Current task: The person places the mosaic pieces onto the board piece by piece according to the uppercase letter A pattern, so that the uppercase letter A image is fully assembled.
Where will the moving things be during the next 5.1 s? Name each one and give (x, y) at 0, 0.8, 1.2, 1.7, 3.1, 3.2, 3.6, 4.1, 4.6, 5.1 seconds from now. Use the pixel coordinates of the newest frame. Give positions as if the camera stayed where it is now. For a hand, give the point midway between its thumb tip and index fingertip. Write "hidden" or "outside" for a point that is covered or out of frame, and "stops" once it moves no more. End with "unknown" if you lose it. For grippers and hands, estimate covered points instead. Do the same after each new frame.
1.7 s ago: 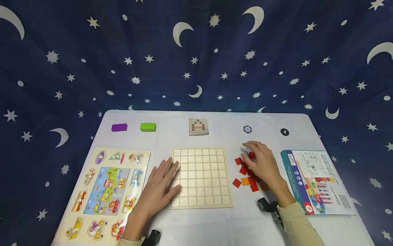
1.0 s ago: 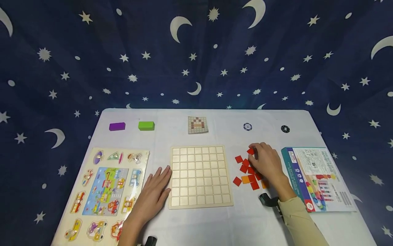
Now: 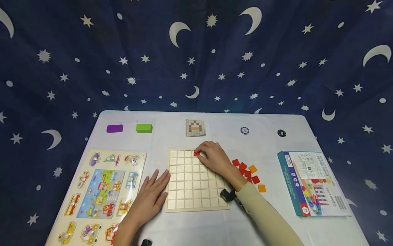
red square mosaic tile: (236, 163) (236, 163) (236, 163) (238, 162) (203, 160) stops
red square mosaic tile: (243, 166) (243, 166) (243, 166) (243, 166) (243, 166) (243, 166) (244, 165) (247, 163) (240, 163) (213, 167)
right hand: (197, 155) (202, 155) (234, 161) (239, 162) (206, 164) (211, 163) (243, 164) (248, 165) (241, 164) (213, 168)

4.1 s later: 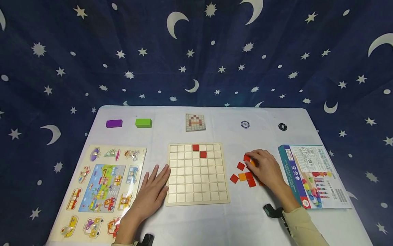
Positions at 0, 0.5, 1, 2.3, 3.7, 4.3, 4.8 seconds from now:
red square mosaic tile: (247, 158) (240, 158) (213, 162) stops
red square mosaic tile: (241, 166) (241, 166) (241, 166) (241, 166) (212, 170) stops
right hand: (248, 159) (242, 158) (213, 162) (246, 167) (214, 172) (214, 172) (243, 169)

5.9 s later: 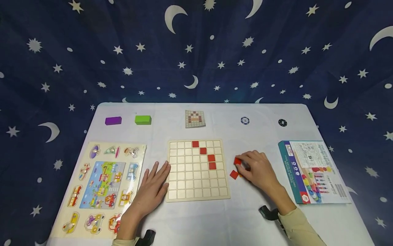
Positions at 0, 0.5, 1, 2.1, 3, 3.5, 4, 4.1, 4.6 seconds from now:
red square mosaic tile: (238, 161) (214, 175) stops
red square mosaic tile: (249, 172) (249, 172) (249, 172) (249, 164) (190, 151) stops
right hand: (239, 162) (214, 176) (214, 177) (250, 166) (191, 152) (189, 153) (222, 157) (230, 161) (236, 175)

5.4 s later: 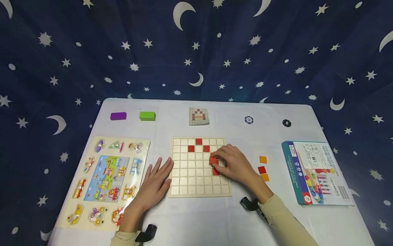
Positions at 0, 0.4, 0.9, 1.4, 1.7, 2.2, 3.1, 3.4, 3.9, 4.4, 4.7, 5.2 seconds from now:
red square mosaic tile: (213, 161) (189, 157) (184, 157) stops
red square mosaic tile: (254, 178) (254, 178) (254, 178) (254, 178) (254, 178) (254, 178) (244, 172) (208, 167) (185, 165) stops
right hand: (214, 162) (188, 158) (184, 159) (189, 158) (220, 159) (248, 174) (243, 175) (208, 169) (184, 165) (185, 167) (205, 168) (262, 169)

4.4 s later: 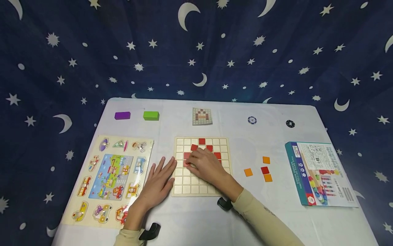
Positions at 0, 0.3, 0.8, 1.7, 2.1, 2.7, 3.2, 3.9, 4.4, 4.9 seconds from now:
red square mosaic tile: (265, 170) (265, 170) (266, 170) (237, 163) (191, 172) (187, 172) stops
orange square mosaic tile: (266, 160) (266, 160) (266, 160) (266, 160) (266, 160) (266, 160) (262, 158) (256, 157) (202, 163) (195, 163)
right hand: (188, 166) (208, 168) (265, 169) (237, 165) (193, 173) (188, 175) (248, 159) (256, 158) (202, 165) (195, 167)

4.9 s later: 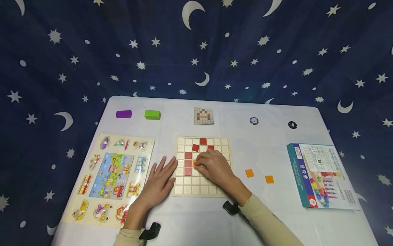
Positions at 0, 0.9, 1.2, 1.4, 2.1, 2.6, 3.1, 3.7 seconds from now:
orange square mosaic tile: (249, 173) (250, 174) (250, 174) (249, 173) (206, 165) stops
right hand: (196, 167) (239, 172) (251, 175) (250, 174) (208, 166) (207, 168) (249, 176) (267, 180)

